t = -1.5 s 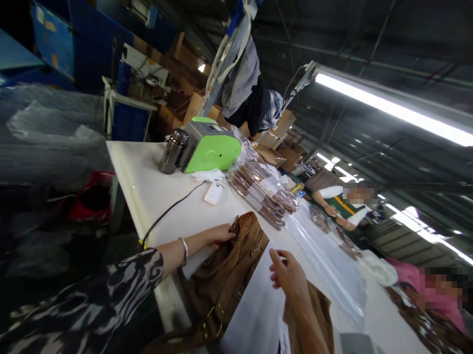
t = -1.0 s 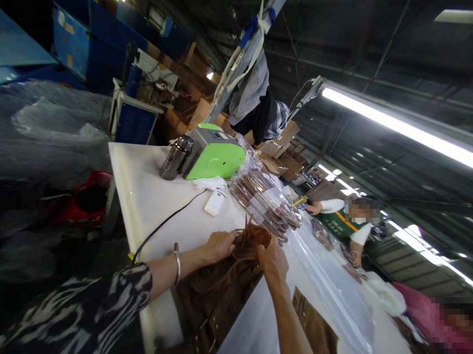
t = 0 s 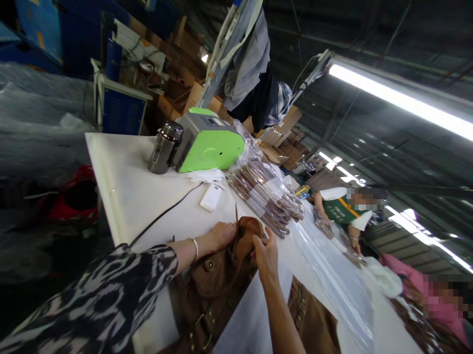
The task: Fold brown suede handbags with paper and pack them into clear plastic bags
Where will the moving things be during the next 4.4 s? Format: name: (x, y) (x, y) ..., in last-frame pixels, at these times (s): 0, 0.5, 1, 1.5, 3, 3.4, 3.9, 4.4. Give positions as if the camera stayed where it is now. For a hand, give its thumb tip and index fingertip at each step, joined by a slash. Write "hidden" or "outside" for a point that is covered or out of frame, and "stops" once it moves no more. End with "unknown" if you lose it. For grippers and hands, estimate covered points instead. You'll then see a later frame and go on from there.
brown suede handbag with paper band: (248, 300) (250, 289) (246, 281) (253, 282) (242, 313) (236, 309) (234, 314) (224, 295)
left hand: (240, 233)/(241, 229) (241, 240)/(248, 235) unknown
right hand: (259, 234)/(269, 228) (260, 215)/(255, 216) (247, 210)/(245, 221) (251, 211)/(248, 219) (328, 310)/(319, 314) (322, 314)/(315, 315) (323, 309)/(319, 302) outside

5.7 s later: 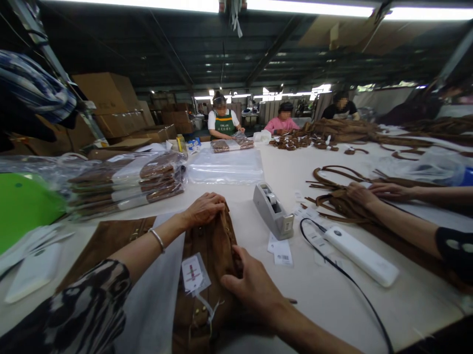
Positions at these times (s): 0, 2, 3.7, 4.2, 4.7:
brown suede handbag with paper band: (159, 285) (177, 275) (140, 288) (145, 285) (145, 285)
left hand: (218, 211)/(223, 213) (152, 208)/(151, 204) (127, 251)/(136, 229) (162, 297)/(173, 254) outside
right hand: (229, 279)/(227, 250) (204, 247)/(212, 216) (306, 264)/(304, 259) (278, 257)/(292, 237) unknown

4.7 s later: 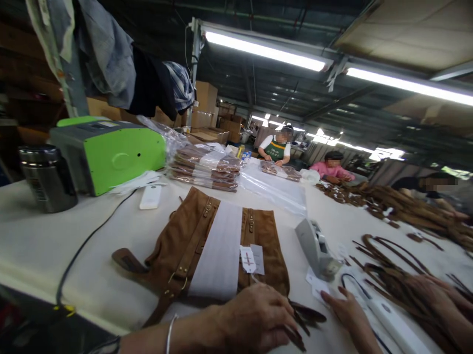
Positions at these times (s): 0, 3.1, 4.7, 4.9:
clear plastic bag: hidden (268, 161) (290, 220) (248, 184)
left hand: (291, 338)/(296, 329) (275, 261)/(264, 197) (276, 242)/(281, 253) (207, 195)/(209, 200)

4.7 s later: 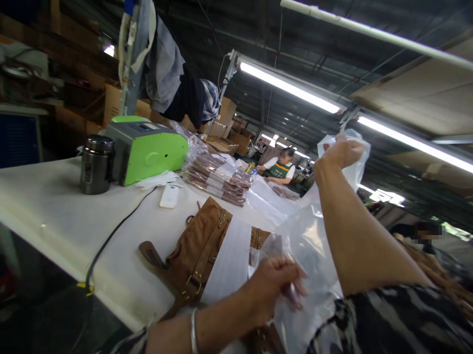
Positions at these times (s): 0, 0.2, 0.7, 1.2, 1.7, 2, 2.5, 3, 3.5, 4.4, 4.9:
clear plastic bag: (310, 246) (270, 206) (223, 210) (223, 211) (211, 230) (212, 232) (210, 235) (224, 256) (221, 274) (236, 282) (308, 188)
left hand: (300, 262)/(298, 272) (231, 207)/(230, 212) (183, 199)/(182, 209) (171, 209)/(166, 217) (221, 262)/(219, 266) (223, 266)/(219, 268) (200, 285)/(202, 289) (203, 347)/(214, 333) (220, 259)/(221, 240) (138, 245)/(141, 246) (225, 111)/(235, 137)

